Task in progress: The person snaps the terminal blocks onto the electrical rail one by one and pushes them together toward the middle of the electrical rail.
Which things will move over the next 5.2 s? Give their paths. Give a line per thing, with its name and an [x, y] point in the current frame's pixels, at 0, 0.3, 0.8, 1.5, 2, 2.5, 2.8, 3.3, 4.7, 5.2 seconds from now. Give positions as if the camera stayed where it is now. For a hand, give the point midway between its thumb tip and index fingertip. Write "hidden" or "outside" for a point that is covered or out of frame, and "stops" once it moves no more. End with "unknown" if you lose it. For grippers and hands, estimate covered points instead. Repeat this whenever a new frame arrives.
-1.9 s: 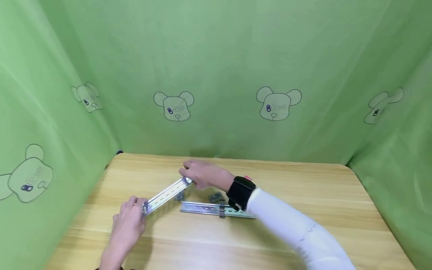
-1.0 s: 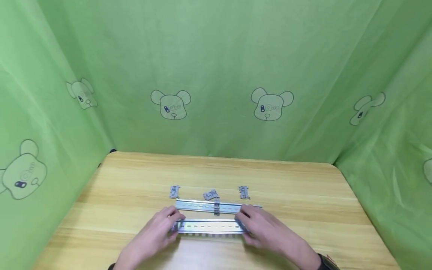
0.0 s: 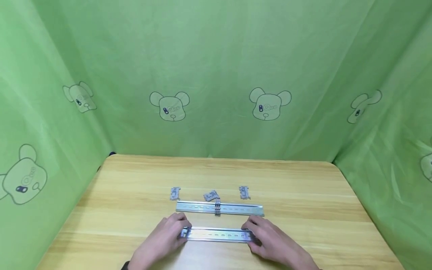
gray terminal block: [244, 192] [244, 192] [244, 192] [243, 192] [249, 195] [262, 209] [269, 220] [271, 231] [258, 232] [243, 230]
right hand: [255, 235] [254, 234] [255, 224] [253, 191] [258, 194] [271, 208] [278, 218] [280, 229] [267, 231] [253, 230]

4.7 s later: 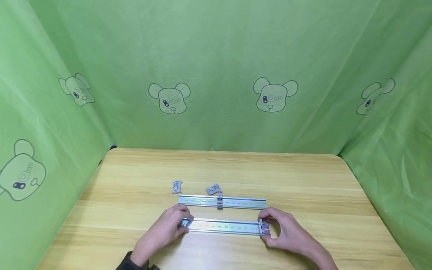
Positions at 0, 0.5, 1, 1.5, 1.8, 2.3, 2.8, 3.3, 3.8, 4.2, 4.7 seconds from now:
gray terminal block: [261, 227] [246, 226] [227, 225] [218, 224] stops
right hand: [271, 226] [256, 225] [236, 224] [228, 223] [227, 223] [229, 214] [200, 183] [189, 183] [186, 188] [187, 188] [189, 183]

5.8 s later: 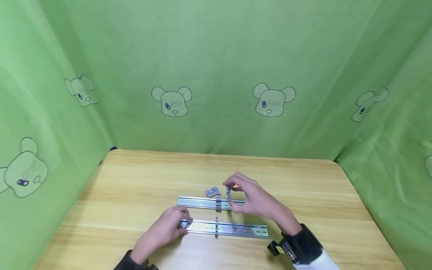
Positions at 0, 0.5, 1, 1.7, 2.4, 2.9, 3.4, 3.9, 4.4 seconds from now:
gray terminal block: [229, 194] [251, 211] [265, 226] [270, 230] [256, 229] [245, 227] [235, 227] [225, 226] [221, 226]
right hand: [237, 194] [261, 209] [277, 225] [280, 230] [267, 228] [255, 227] [244, 226] [235, 225] [230, 225]

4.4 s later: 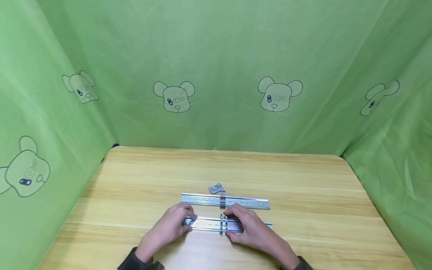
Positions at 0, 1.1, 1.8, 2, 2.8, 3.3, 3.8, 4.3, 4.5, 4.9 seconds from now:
gray terminal block: [216, 188] [216, 188] hidden hidden [214, 174] [228, 189] [246, 204] [263, 217] [268, 220] [279, 227]
right hand: [235, 222] [233, 185] [225, 190] [227, 190] [224, 175] [237, 190] [255, 204] [273, 215] [280, 219] [290, 227]

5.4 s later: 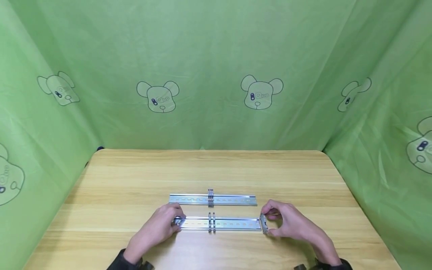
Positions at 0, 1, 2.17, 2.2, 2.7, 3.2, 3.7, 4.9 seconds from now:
gray terminal block: [264, 224] [260, 222] [229, 222] [228, 222] [220, 221] [215, 221] stops
right hand: [275, 222] [270, 221] [239, 221] [239, 221] [230, 220] [225, 220] [222, 219] [218, 220]

